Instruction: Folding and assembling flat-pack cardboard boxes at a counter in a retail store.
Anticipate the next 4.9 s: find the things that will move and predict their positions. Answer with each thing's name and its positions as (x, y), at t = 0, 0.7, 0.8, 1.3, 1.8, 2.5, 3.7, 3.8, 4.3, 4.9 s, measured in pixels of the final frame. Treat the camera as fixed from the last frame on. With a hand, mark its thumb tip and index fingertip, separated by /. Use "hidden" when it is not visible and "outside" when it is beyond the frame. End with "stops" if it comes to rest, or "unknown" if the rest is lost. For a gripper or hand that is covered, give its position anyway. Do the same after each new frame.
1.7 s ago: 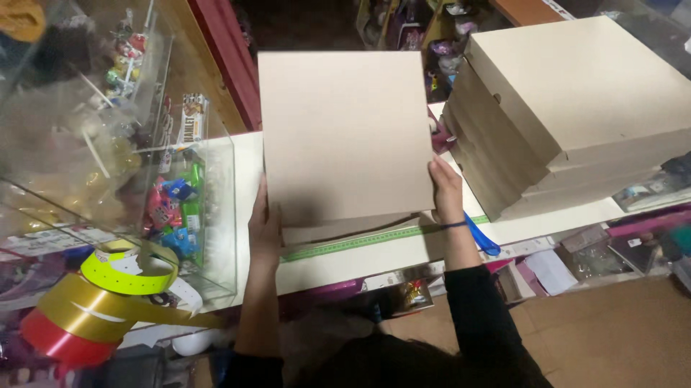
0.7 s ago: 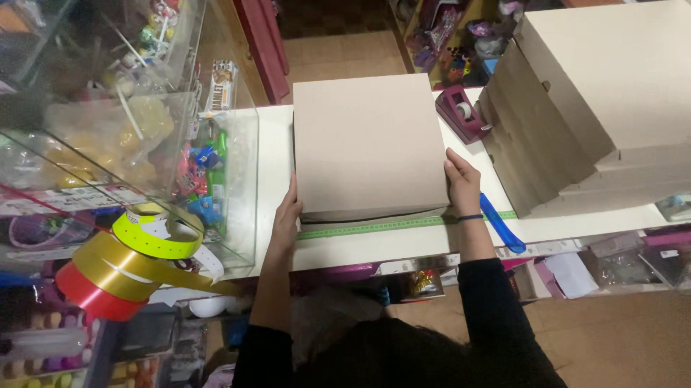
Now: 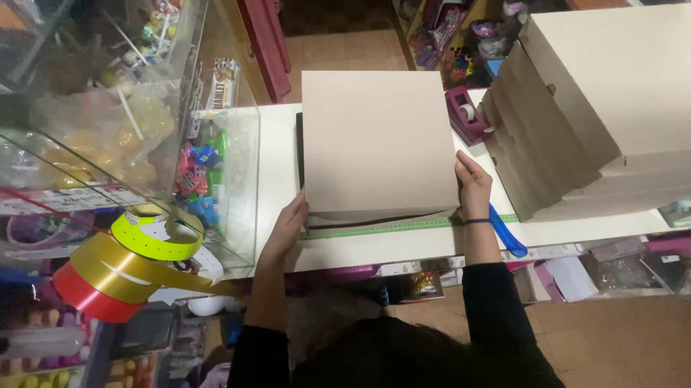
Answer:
brown cardboard box tray with thumb notches: (378, 145) (372, 156) (372, 157) (373, 157) (374, 158) (366, 162) (377, 194) (386, 217) (380, 177) (380, 161)
left hand: (305, 202)/(309, 181) (320, 223)/(309, 200) (326, 225)/(312, 198) (333, 238)/(315, 203) (332, 240)/(316, 210) (308, 202)/(305, 199) (308, 231)/(313, 222) (308, 234)/(321, 216) (342, 241)/(353, 228) (339, 202)/(312, 184)
right hand: (458, 163)/(461, 150) (450, 169)/(453, 151) (451, 172)/(451, 153) (438, 225)/(442, 188) (437, 220)/(445, 192) (447, 196)/(442, 183) (505, 227)/(498, 206) (491, 224)/(473, 209) (436, 221)/(458, 215) (389, 238)/(429, 201)

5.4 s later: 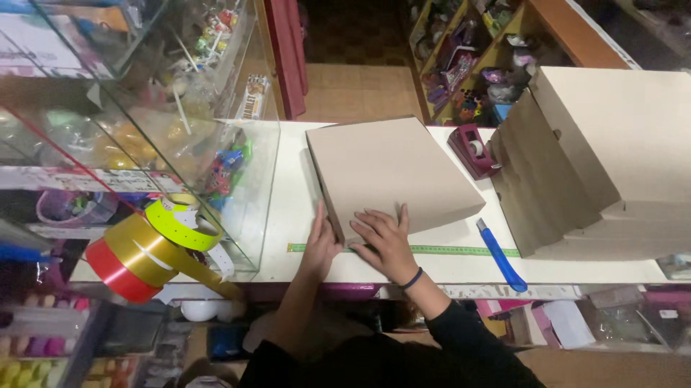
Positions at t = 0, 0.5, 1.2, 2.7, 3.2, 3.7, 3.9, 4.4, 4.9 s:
left hand: (329, 221)/(319, 202) (340, 226)/(326, 203) (360, 246)/(324, 202) (352, 238)/(349, 235) (339, 238)/(342, 240) (341, 238)/(342, 240) (336, 237)/(334, 241) (341, 236)/(335, 241) (354, 239)/(339, 216)
right hand: (348, 246)/(348, 223) (343, 247)/(347, 219) (352, 231)/(352, 212) (355, 236)/(343, 229) (346, 233)/(342, 222) (345, 232)/(344, 223) (346, 232)/(346, 222) (345, 230)/(345, 219) (387, 233)/(393, 204)

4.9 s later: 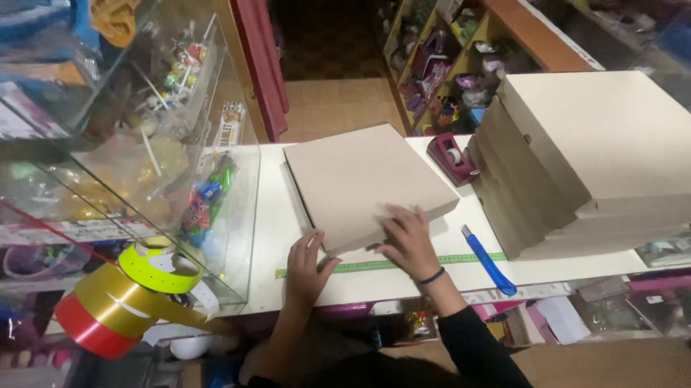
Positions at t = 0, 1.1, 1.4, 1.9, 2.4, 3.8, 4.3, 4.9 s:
brown cardboard box tray with thumb notches: (367, 184) (358, 220) (354, 221) (359, 217) (370, 212) (377, 197) (368, 199) (257, 148)
brown cardboard box half with a small dark speck: hidden hidden hidden hidden hidden hidden (386, 199) (412, 194)
left hand: (341, 258)/(323, 237) (382, 302)/(362, 262) (429, 296)/(453, 263) (446, 274)/(449, 269) (452, 266)/(451, 255) (435, 271)/(449, 250) (377, 244)/(393, 230) (258, 224)/(237, 230)
right hand: (372, 250)/(375, 220) (428, 288)/(439, 248) (429, 280)/(435, 258) (437, 274)/(440, 269) (442, 269)/(444, 272) (436, 266)/(443, 265) (429, 270)/(428, 266) (477, 266)/(477, 256)

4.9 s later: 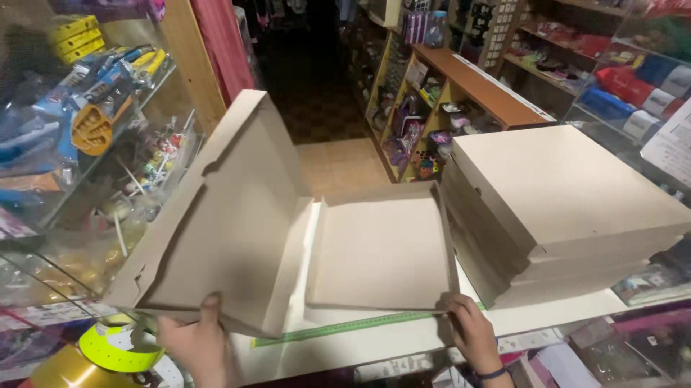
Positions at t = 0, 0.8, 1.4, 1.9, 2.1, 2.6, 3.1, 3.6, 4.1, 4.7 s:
brown cardboard box tray with thumb notches: (221, 221) (299, 273) (307, 286) (327, 284) (335, 281) (329, 280) (329, 278) (330, 289) (322, 295) (327, 288)
brown cardboard box half with a small dark speck: (380, 250) (399, 215) (468, 192) (420, 196) (383, 228) (363, 248) (384, 234) (413, 214) (418, 195) (460, 211)
left hand: (220, 293)/(201, 300) (276, 316)/(259, 316) (317, 365)/(311, 341) (311, 345)/(320, 328) (331, 359)/(344, 376) (270, 376)/(251, 363) (269, 359)/(263, 340) (260, 387)/(270, 374) outside outside/(302, 380)
right hand: (449, 318)/(447, 307) (485, 305)/(479, 304) (520, 281)/(512, 291) (490, 300)/(495, 284) (464, 320)/(465, 303) (438, 331)/(438, 314) (445, 314)/(450, 302) (480, 291)/(485, 281) (499, 287)/(491, 291) (459, 318)/(469, 303)

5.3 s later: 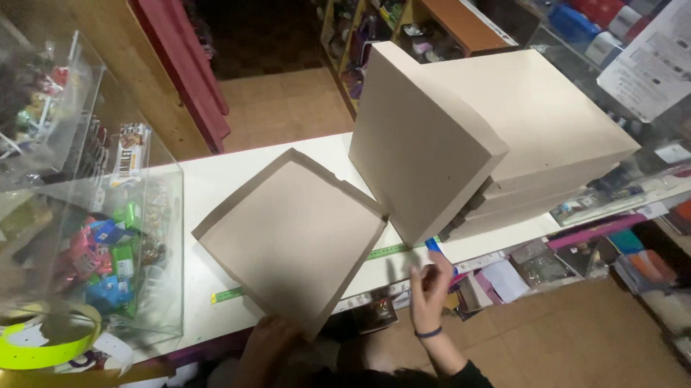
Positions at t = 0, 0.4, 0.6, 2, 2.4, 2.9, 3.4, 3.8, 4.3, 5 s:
brown cardboard box tray with thumb notches: (292, 239) (270, 242) (264, 247) (242, 261) (241, 264) (244, 262) (244, 261) (236, 264) (224, 261) (258, 285)
brown cardboard box half with a small dark speck: (421, 145) (421, 145) (421, 145) (421, 145) (421, 145) (421, 145) (421, 145) (421, 145) (321, 222) (278, 230)
left hand: (299, 343)/(300, 334) (324, 313)/(328, 312) (330, 308)/(330, 309) (328, 319)/(324, 313) (329, 321)/(324, 318) (326, 310)/(330, 306) (324, 307)/(329, 306) (325, 314)/(329, 311) (304, 325)/(315, 325) (292, 328)/(285, 301)
right hand: (420, 269)/(441, 252) (338, 322)/(332, 320) (345, 311)/(349, 308) (327, 319)/(338, 319) (328, 318)/(332, 317) (328, 320)/(332, 306) (332, 318)/(336, 316) (340, 321)/(343, 305) (379, 259)/(390, 247) (372, 247)/(390, 226)

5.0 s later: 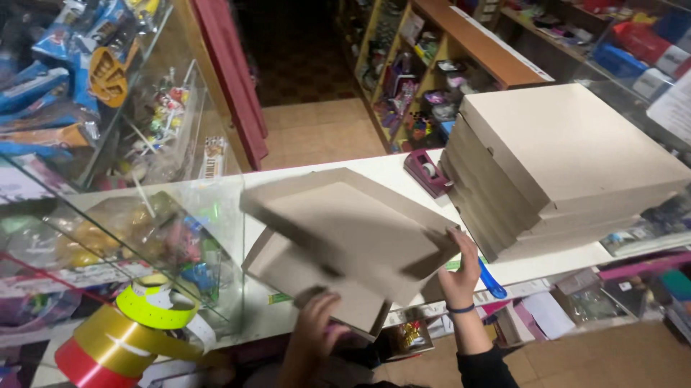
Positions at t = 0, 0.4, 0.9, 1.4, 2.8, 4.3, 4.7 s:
brown cardboard box tray with thumb notches: (322, 269) (322, 269) (322, 269) (347, 256) (351, 228) (323, 222) (338, 207)
brown cardboard box half with a small dark speck: (351, 232) (374, 190) (347, 231) (348, 238) (349, 221) (323, 214) (335, 198)
left hand: (350, 329)/(344, 303) (286, 280)/(246, 254) (262, 246)/(259, 238) (266, 262)/(259, 251) (330, 278)/(288, 253) (398, 278)/(396, 261) (380, 276)/(376, 273)
right hand: (431, 255)/(449, 236) (432, 254)/(450, 231) (386, 287)/(410, 261) (383, 299)/(408, 265) (432, 237)/(432, 230) (420, 255)/(413, 249) (413, 253)/(407, 243)

